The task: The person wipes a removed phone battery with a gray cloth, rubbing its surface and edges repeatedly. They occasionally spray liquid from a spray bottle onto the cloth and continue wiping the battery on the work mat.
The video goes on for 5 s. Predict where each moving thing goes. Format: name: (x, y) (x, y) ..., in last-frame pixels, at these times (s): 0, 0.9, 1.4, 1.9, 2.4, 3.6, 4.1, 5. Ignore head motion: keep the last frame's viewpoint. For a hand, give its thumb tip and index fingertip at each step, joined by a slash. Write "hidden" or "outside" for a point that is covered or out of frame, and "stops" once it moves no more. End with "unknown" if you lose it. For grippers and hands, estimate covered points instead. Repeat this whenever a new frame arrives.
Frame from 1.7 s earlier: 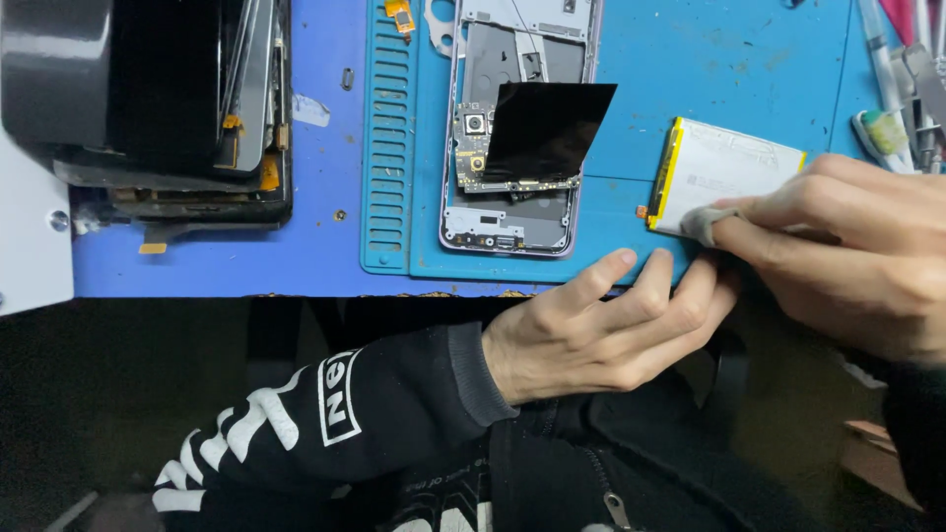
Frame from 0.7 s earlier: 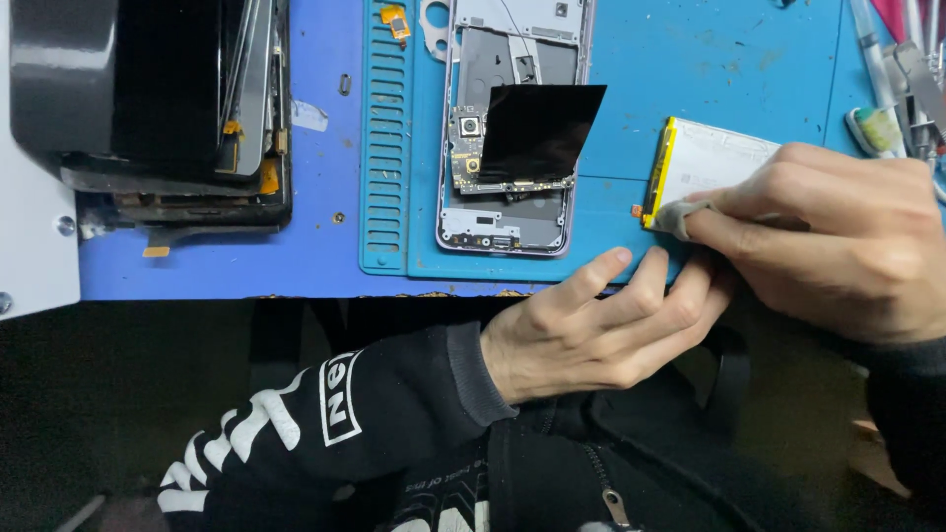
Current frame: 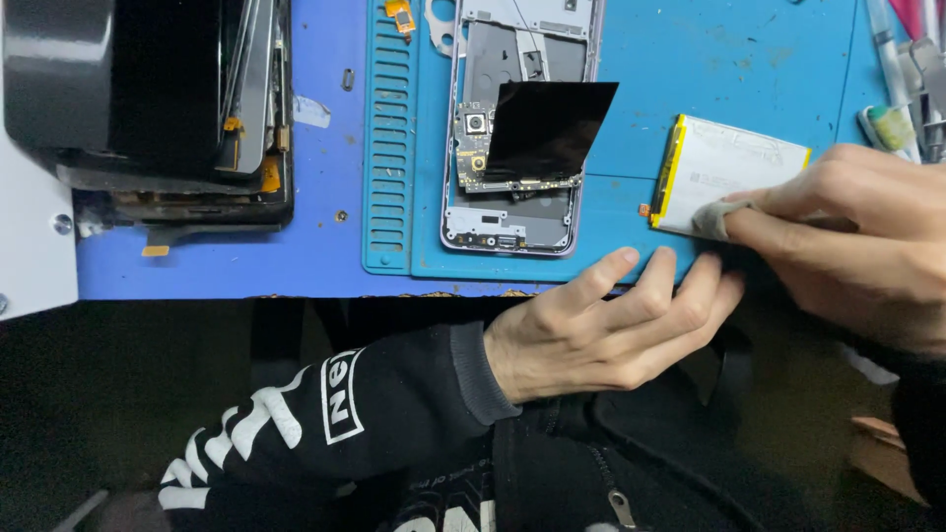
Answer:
small gray cloth wad: (712, 220) (701, 209) (698, 225) (691, 208) (673, 195) (678, 221) (692, 214) (687, 176)
left hand: (681, 306)/(722, 269) (671, 311)/(707, 279) (680, 308)/(716, 274) (671, 309)/(704, 278) (684, 308)/(716, 275) (675, 308)/(706, 279) (676, 311)/(712, 278) (689, 310)/(738, 268)
right hand: (748, 234)/(718, 220) (748, 230)/(713, 209) (741, 232)/(707, 225) (734, 202)/(711, 199) (713, 192)/(692, 189) (725, 233)/(691, 225) (738, 240)/(694, 231) (732, 226)/(710, 187)

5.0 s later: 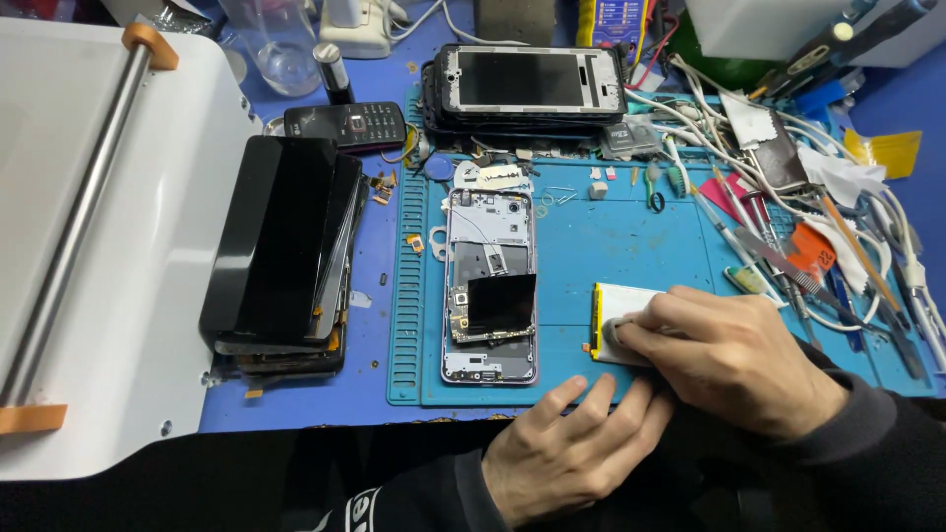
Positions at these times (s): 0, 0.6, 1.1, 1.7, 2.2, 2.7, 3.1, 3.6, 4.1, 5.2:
small gray cloth wad: (613, 330) (609, 331) (629, 342) (624, 341) (638, 353) (615, 345) (641, 352) (634, 349) (608, 341) (612, 349)
left hand: (636, 431)/(662, 394) (618, 427)/(640, 395) (625, 427)/(641, 392) (626, 429)/(645, 396) (622, 428)/(639, 394) (618, 430)/(642, 398) (628, 429)/(643, 396) (620, 433)/(636, 400) stops
right hand: (656, 363)/(628, 337) (649, 349)/(624, 332) (653, 355)/(639, 346) (653, 355)/(639, 348) (654, 361)/(637, 352) (649, 349)/(627, 344) (660, 356)/(644, 353) (666, 359)/(640, 349) (639, 346)/(616, 339) (638, 350)/(614, 346)

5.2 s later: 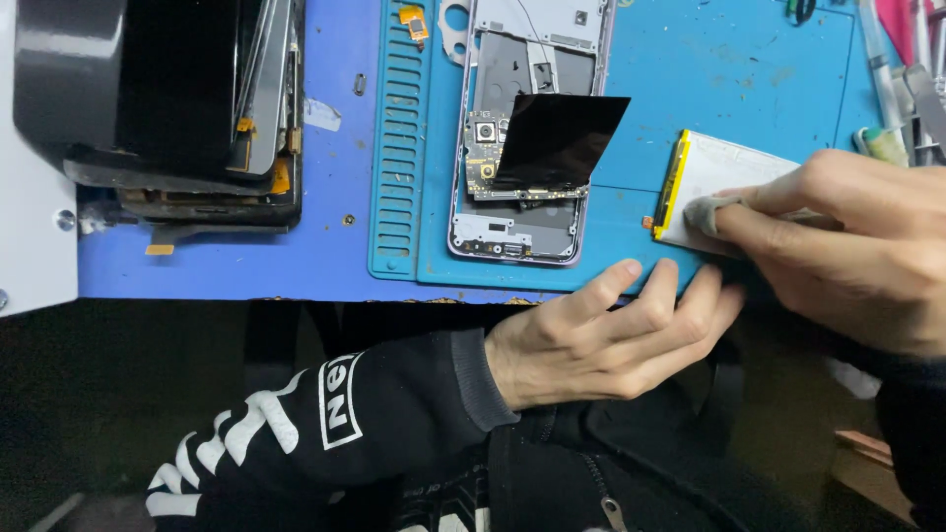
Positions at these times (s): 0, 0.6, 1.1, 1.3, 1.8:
small gray cloth wad: (702, 214) (726, 234) (686, 225) (730, 240) (695, 238)
right hand: (737, 220)/(712, 210) (755, 239)/(735, 237) (744, 235)/(718, 223) (763, 246)/(749, 243) (735, 250)/(715, 233)

